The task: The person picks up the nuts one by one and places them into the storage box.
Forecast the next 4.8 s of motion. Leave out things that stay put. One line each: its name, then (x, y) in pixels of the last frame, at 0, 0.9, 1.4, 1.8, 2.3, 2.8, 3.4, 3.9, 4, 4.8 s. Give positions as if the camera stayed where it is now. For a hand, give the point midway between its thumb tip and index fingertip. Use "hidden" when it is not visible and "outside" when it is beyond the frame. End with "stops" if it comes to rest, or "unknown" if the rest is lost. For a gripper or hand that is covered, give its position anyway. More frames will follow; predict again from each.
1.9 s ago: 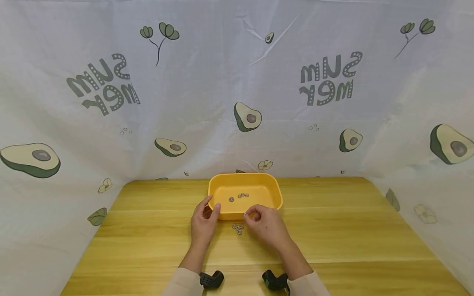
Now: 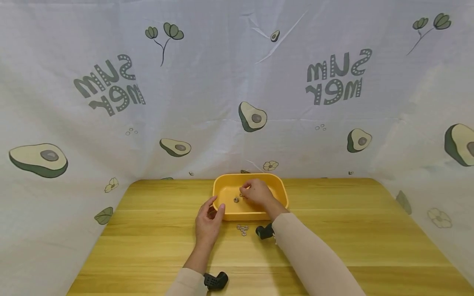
small silver hex nut: (246, 228) (246, 228) (246, 228) (246, 228) (246, 230) (247, 231) (249, 233) (250, 222) (251, 217) (243, 196)
right hand: (249, 192) (250, 198) (252, 224) (254, 233) (255, 235) (257, 238) (258, 239) (259, 228) (259, 223) (252, 200)

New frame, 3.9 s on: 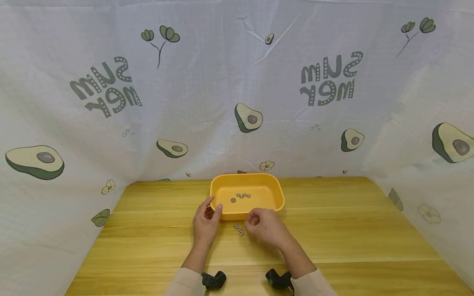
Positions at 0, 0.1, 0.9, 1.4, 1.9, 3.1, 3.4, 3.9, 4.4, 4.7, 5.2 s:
small silver hex nut: (247, 221) (247, 216) (240, 195) (238, 201) stops
small silver hex nut: (241, 234) (241, 234) (241, 234) (241, 234) (241, 234) (241, 233) (241, 233) (242, 231) (243, 231) (245, 226) (249, 206)
right hand: (256, 227) (255, 222) (249, 199) (247, 203) (247, 198) (249, 235) (250, 237) (251, 236) (252, 237) (253, 231) (258, 210)

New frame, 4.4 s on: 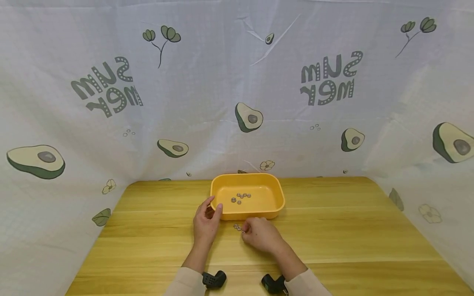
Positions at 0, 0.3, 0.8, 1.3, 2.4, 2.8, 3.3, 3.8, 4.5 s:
small silver hex nut: (243, 231) (245, 226) (250, 205) (245, 196) (242, 199) stops
right hand: (252, 237) (254, 231) (258, 209) (253, 198) (252, 196) (248, 203) (246, 223) (247, 233) (248, 236)

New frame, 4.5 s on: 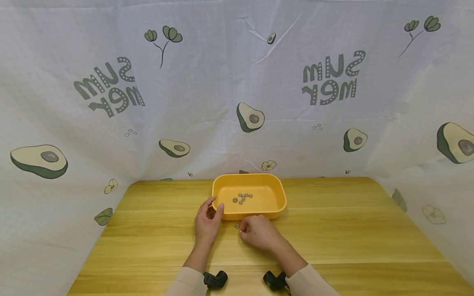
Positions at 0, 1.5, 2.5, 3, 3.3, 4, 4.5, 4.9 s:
small silver hex nut: (241, 230) (251, 195) (249, 198) stops
right hand: (249, 236) (259, 197) (257, 193) (251, 199) (246, 220) (244, 234) (242, 237) (242, 239)

